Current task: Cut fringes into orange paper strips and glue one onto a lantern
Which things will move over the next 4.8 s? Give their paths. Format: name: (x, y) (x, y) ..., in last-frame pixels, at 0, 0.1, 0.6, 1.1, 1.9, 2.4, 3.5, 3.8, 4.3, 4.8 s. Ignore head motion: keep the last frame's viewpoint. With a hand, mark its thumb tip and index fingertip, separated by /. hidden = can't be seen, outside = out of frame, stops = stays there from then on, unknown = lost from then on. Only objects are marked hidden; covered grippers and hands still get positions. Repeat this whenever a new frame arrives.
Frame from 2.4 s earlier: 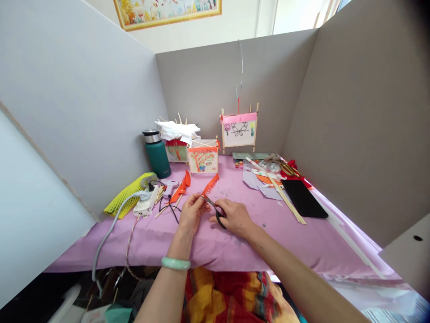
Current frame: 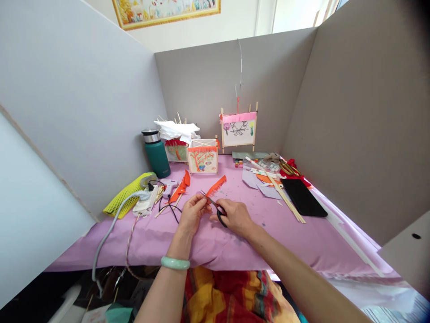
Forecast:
orange fringed paper strip: (216, 186) (214, 187) (215, 187) (210, 185) (209, 189) (218, 197) stops
black-handled scissors: (216, 206) (216, 206) (215, 207) (215, 207) (235, 207) (236, 209) (235, 211) (235, 211) (235, 212) (234, 215)
left hand: (208, 199)/(206, 200) (208, 199)/(206, 200) (208, 199)/(205, 199) (205, 197)/(203, 196) (206, 197)/(202, 198) (162, 209)/(154, 205) (170, 183)/(148, 177) (169, 184)/(150, 177) (169, 181)/(148, 174) (167, 180)/(148, 174)
right hand: (212, 214)/(216, 207) (212, 214)/(216, 207) (211, 217)/(215, 206) (210, 219)/(215, 206) (234, 221)/(234, 200) (241, 218)/(235, 200) (241, 220)/(234, 204) (241, 220)/(235, 204) (242, 221)/(235, 204) (240, 224)/(235, 210)

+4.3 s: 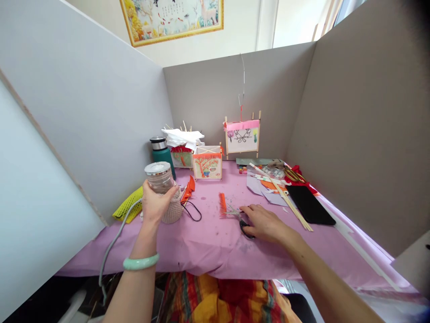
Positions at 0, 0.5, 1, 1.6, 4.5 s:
round silver jar lid: (158, 169) (156, 170) (156, 168) (158, 169) (201, 226)
left hand: (176, 186)/(156, 180) (175, 186)/(157, 180) (176, 195)/(156, 186) (177, 195)/(157, 186) unknown
right hand: (247, 228)/(240, 211) (245, 230)/(240, 216) (246, 227)/(242, 211) (240, 218)/(240, 209) (191, 214)/(190, 219)

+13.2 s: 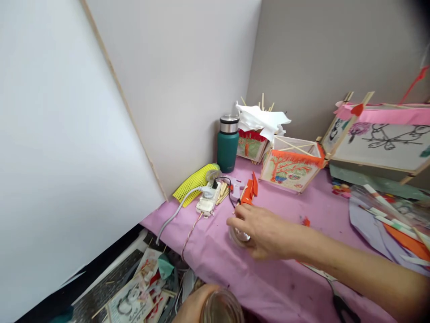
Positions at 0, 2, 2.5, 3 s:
round silver jar lid: (240, 235) (233, 321) outside outside
right hand: (249, 246)/(232, 230) outside/(216, 312) outside outside

